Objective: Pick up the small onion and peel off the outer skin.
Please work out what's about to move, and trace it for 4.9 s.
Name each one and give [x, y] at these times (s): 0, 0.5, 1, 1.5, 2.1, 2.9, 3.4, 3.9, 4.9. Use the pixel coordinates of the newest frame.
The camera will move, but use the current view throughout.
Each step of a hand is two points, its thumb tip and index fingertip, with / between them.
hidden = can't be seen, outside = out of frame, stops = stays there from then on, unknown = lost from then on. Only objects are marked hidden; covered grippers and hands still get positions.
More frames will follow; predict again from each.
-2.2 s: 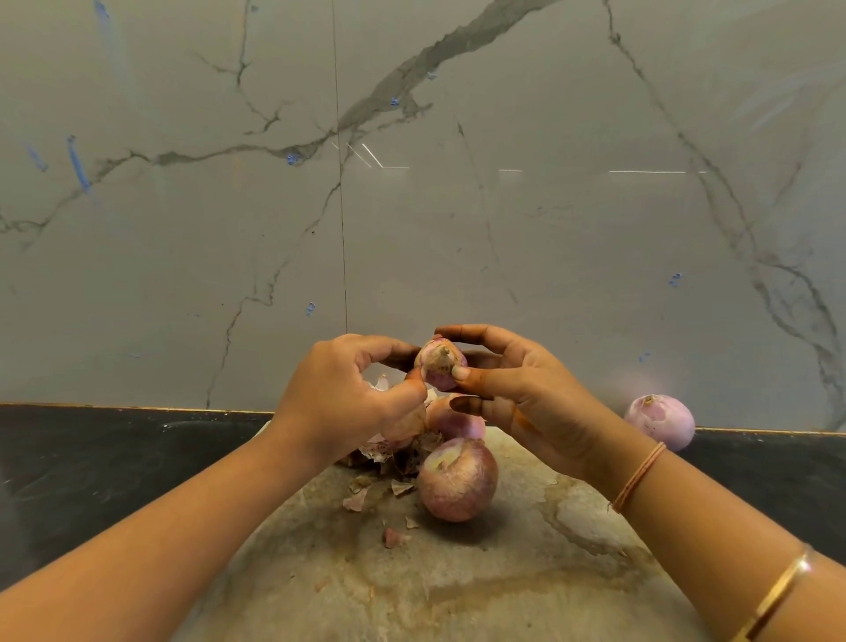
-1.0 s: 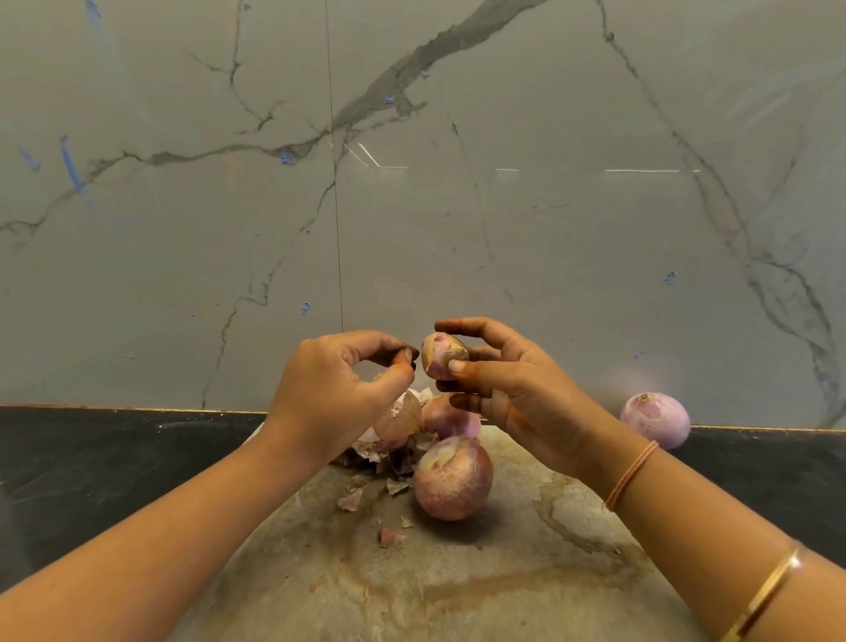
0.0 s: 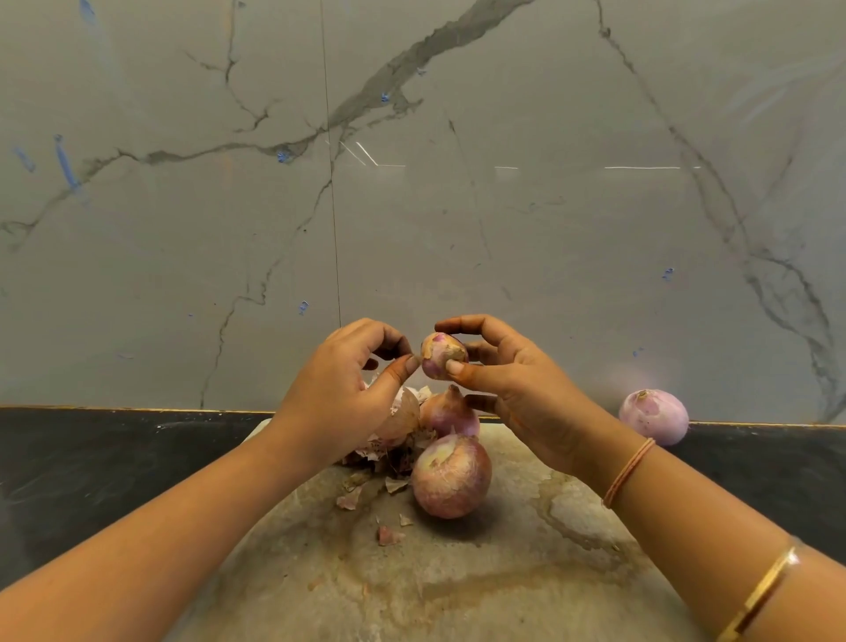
small red onion: [443, 355] [443, 357] [441, 360] [438, 355] [449, 356] [454, 341] [442, 355] [447, 352] [455, 373]
left hand: [418, 358]/[419, 359] [434, 375]/[446, 335] [431, 373]/[433, 358] [408, 366]/[406, 359] [423, 363]/[404, 362] [393, 355]/[395, 343] [432, 367]/[434, 340] [424, 359]/[427, 333] [439, 373]/[452, 360]
right hand: [440, 365]/[430, 331] [447, 352]/[419, 336] [424, 360]/[411, 340] [435, 374]/[424, 331] [432, 361]/[435, 311] [454, 339]/[434, 313] [448, 352]/[429, 341] [456, 327]/[427, 355] [453, 319]/[429, 378]

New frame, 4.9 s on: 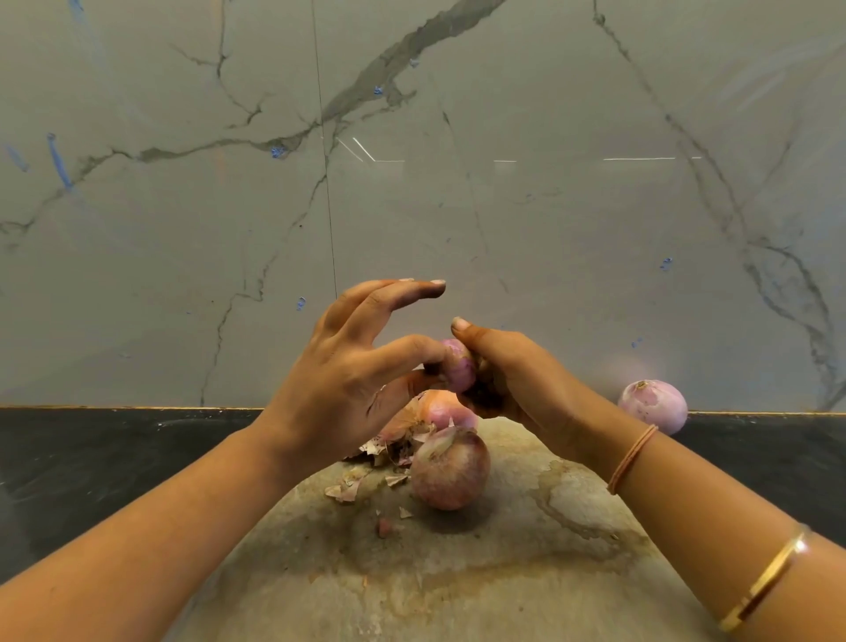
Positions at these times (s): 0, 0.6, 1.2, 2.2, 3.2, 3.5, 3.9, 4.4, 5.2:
small red onion: [452, 365] [438, 344] [432, 344] [433, 357] [445, 337] [443, 344] [439, 345] [439, 346] [425, 356]
left hand: [436, 366]/[449, 352] [427, 347]/[417, 339] [389, 330]/[391, 331] [437, 356]/[423, 349] [401, 346]/[414, 318] [433, 360]/[437, 314] [434, 352]/[419, 324] [414, 337]/[426, 315] [408, 340]/[409, 337]
right hand: [450, 312]/[427, 372] [434, 323]/[419, 325] [424, 358]/[421, 322] [430, 380]/[413, 330] [450, 329]/[434, 300] [456, 320]/[419, 333] [445, 339]/[403, 335] [424, 357]/[422, 327] [395, 369]/[411, 309]

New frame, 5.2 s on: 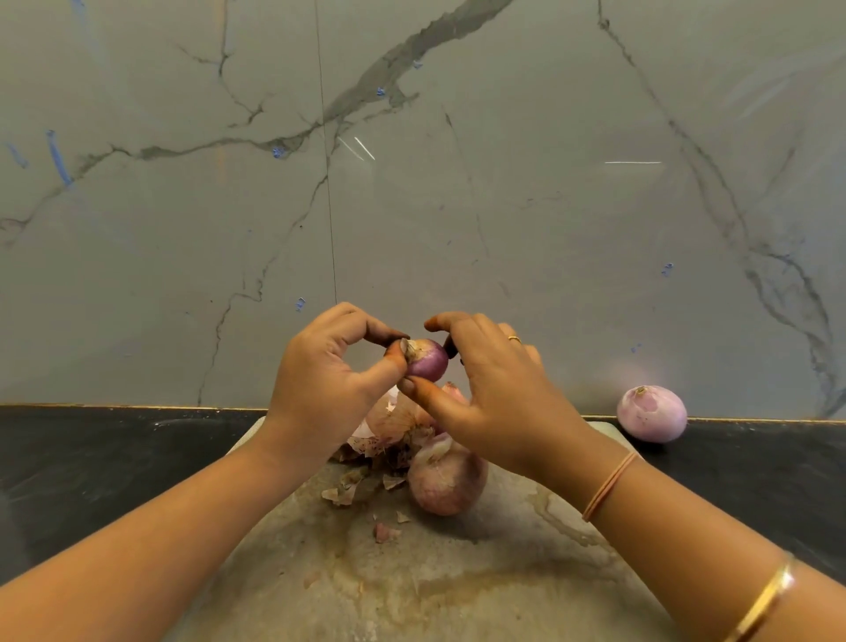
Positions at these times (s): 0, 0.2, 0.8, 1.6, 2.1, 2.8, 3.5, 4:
left hand: [407, 344]/[409, 341] [426, 340]/[419, 335] [413, 342]/[414, 335] [384, 322]/[387, 339] [428, 362]/[425, 361] [410, 347]/[417, 340] [421, 354]/[416, 351] [386, 331]/[395, 329]
right hand: [394, 373]/[411, 312] [405, 368]/[415, 321] [404, 373]/[409, 321] [439, 363]/[416, 334] [426, 387]/[403, 350] [419, 374]/[423, 338] [412, 383]/[415, 337] [433, 373]/[418, 340]

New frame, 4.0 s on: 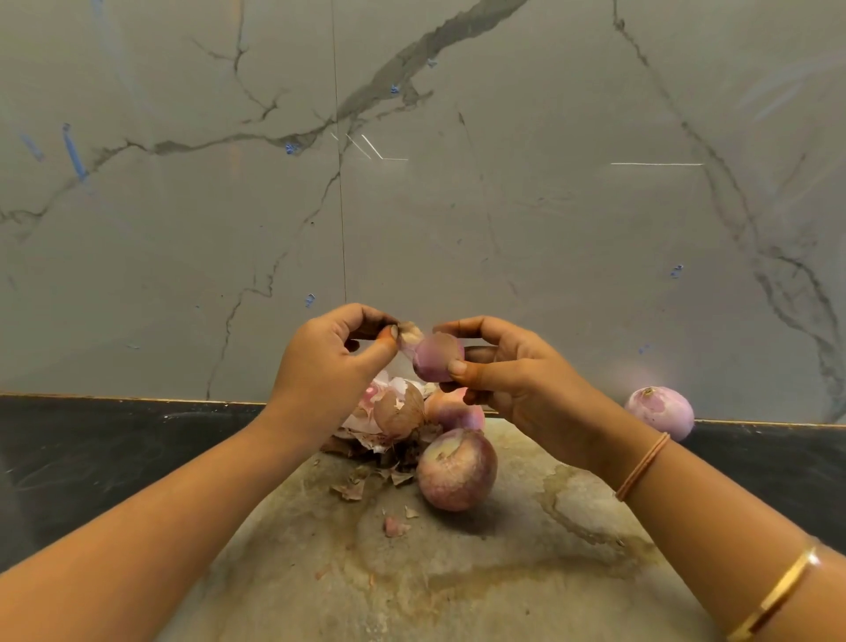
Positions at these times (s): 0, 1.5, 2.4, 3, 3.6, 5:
small red onion: [439, 357] [447, 358] [455, 350] [466, 335] [447, 362] [431, 371]
left hand: [396, 328]/[406, 326] [438, 373]/[442, 354] [442, 374]/[436, 365] [410, 332]/[405, 339] [430, 359]/[434, 350] [409, 345]/[411, 340]
right hand: [443, 371]/[428, 337] [446, 347]/[424, 346] [430, 352]/[437, 329] [477, 312]/[450, 327] [438, 381]/[430, 334] [420, 391]/[424, 344]

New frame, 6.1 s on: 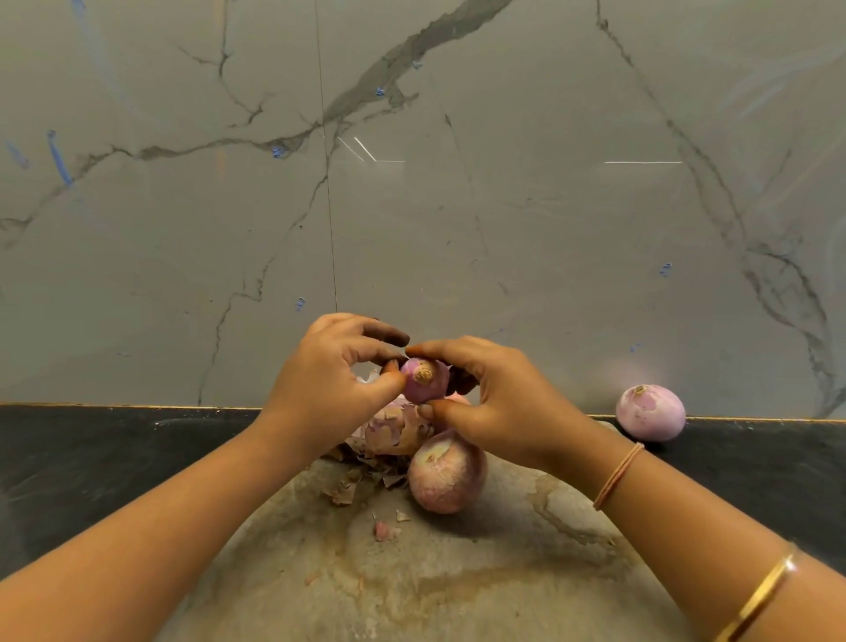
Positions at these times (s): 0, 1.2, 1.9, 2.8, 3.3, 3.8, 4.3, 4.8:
small red onion: [424, 379] [431, 356] [439, 361] [437, 368] [430, 371] [439, 363] [431, 368] [438, 361]
left hand: [403, 362]/[419, 355] [368, 339]/[371, 339] [428, 365]/[426, 336] [429, 364]/[434, 342] [407, 352]/[403, 344] [424, 357]/[421, 343] [407, 350]/[403, 350] [427, 352]/[421, 341]
right hand: [414, 399]/[395, 339] [425, 384]/[410, 330] [423, 379]/[422, 335] [421, 382]/[414, 339] [416, 389]/[411, 343] [420, 378]/[422, 337] [416, 385]/[414, 342] [423, 380]/[426, 338]

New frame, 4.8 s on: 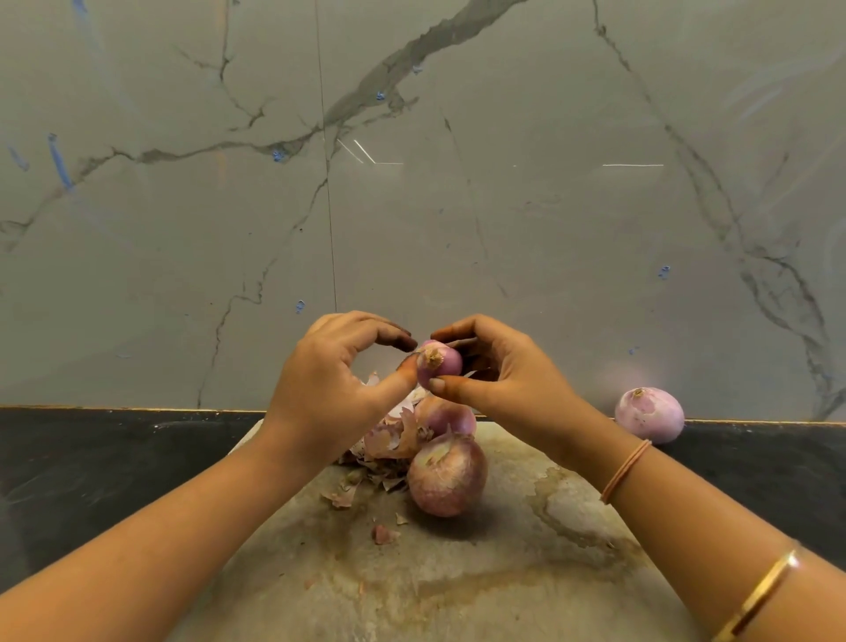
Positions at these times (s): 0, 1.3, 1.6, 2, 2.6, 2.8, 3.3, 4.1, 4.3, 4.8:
left hand: [427, 355]/[420, 344] [436, 364]/[429, 339] [421, 369]/[425, 350] [430, 373]/[424, 357] [432, 373]/[442, 328] [437, 379]/[437, 350] [446, 390]/[444, 360] [422, 358]/[403, 354] [429, 365]/[410, 349] [405, 354]/[410, 341]
right hand: [423, 383]/[426, 341] [426, 379]/[429, 335] [426, 383]/[423, 344] [421, 387]/[423, 350] [455, 339]/[419, 357] [460, 344]/[418, 370] [446, 335]/[419, 386] [453, 338]/[421, 346] [437, 360]/[419, 327] [441, 361]/[427, 331]

